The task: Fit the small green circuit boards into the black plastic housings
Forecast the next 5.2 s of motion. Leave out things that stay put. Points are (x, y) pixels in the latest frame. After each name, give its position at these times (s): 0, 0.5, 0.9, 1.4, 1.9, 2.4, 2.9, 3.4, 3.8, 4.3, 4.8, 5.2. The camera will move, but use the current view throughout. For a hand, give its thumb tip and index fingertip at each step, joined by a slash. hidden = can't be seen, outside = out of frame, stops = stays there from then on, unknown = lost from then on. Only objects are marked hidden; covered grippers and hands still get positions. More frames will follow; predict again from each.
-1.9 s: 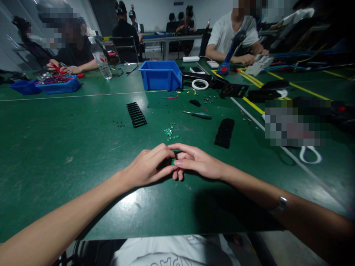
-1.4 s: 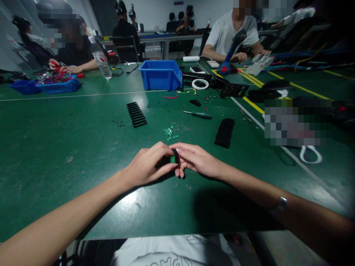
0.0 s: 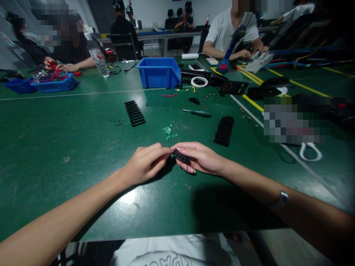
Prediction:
black plastic housing: (181, 156) (181, 157) (181, 159) (174, 156) (173, 163) (173, 165) (173, 164) (173, 162) (171, 157) (171, 155) stops
left hand: (165, 159)/(173, 152) (165, 160)/(174, 153) (163, 157)/(172, 150) (161, 153)/(171, 146) (161, 150)/(169, 143) (164, 153)/(171, 147) (163, 153)/(171, 148) (164, 153)/(171, 148) (163, 153)/(170, 147) (163, 153)/(169, 141) stops
right hand: (176, 149)/(167, 152) (177, 150)/(167, 154) (177, 152)/(166, 155) (175, 164)/(164, 152) (172, 170)/(165, 163) (172, 170)/(165, 164) (172, 171)/(165, 164) (172, 169)/(165, 162) (172, 164)/(164, 152) (173, 163)/(165, 146) stops

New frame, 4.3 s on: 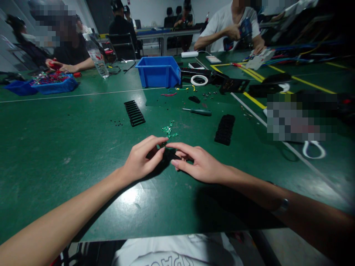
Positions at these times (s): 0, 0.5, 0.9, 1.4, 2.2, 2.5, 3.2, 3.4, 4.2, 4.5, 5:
black plastic housing: (171, 154) (171, 153) (171, 153) (175, 149) (177, 144) (177, 144) (178, 144) (178, 145) (177, 147) stops
right hand: (173, 163)/(164, 146) (173, 162)/(165, 145) (174, 161)/(166, 144) (175, 151)/(169, 146) (178, 141)/(171, 137) (178, 141)/(170, 137) (174, 154)/(174, 139) (175, 156)/(175, 139) (176, 160)/(172, 143) stops

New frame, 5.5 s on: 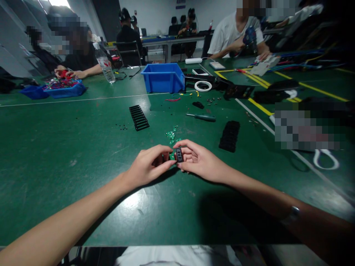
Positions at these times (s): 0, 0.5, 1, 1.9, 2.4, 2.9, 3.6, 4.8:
left hand: (172, 165)/(173, 153) (174, 168)/(176, 156) (175, 169)/(176, 157) (175, 168)/(176, 158) (175, 168)/(176, 161) (176, 167)/(174, 162) (176, 169)/(174, 163) (177, 171)/(177, 165)
right hand: (180, 168)/(175, 150) (178, 169)/(172, 153) (177, 170)/(171, 156) (176, 169)/(172, 155) (176, 169)/(171, 155) (176, 169)/(172, 156) (177, 170)/(169, 153) (176, 166)/(168, 155)

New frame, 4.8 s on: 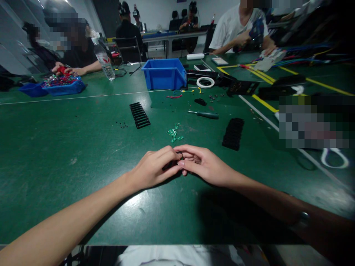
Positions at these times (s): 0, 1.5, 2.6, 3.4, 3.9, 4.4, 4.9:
small green circuit board: hidden (180, 160) (180, 158) (180, 159) (180, 159) (182, 177) (183, 199)
left hand: (180, 170)/(180, 163) (179, 168)/(183, 157) (178, 168)/(182, 156) (178, 168)/(181, 156) (179, 167)/(181, 157) (180, 166)/(183, 156) (179, 158)/(178, 150)
right hand: (178, 165)/(171, 154) (180, 157)/(172, 153) (180, 155)/(171, 150) (180, 156)/(171, 150) (181, 155)/(171, 149) (181, 153)/(172, 147) (181, 150)/(174, 145)

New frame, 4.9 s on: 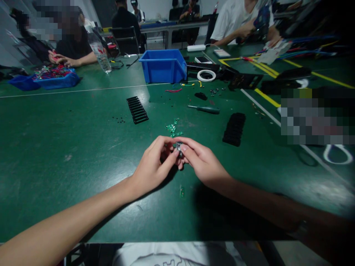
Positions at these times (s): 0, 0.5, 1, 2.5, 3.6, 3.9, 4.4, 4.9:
small green circuit board: (182, 191) (182, 191) (182, 191) (180, 174) (166, 141) (171, 145) (176, 152) (176, 153)
left hand: (177, 154)/(177, 146) (193, 217)/(188, 194) (189, 207)/(184, 191) (185, 186)/(184, 177) (170, 147)/(167, 145) (171, 151)/(172, 144) (177, 161)/(177, 150) (176, 161)/(178, 151)
right hand: (180, 146)/(172, 141) (180, 146)/(172, 142) (179, 145)/(172, 143) (185, 143)/(178, 142) (180, 144)/(173, 138) (177, 148)/(170, 142) (177, 149)/(169, 146) (177, 150)/(168, 147)

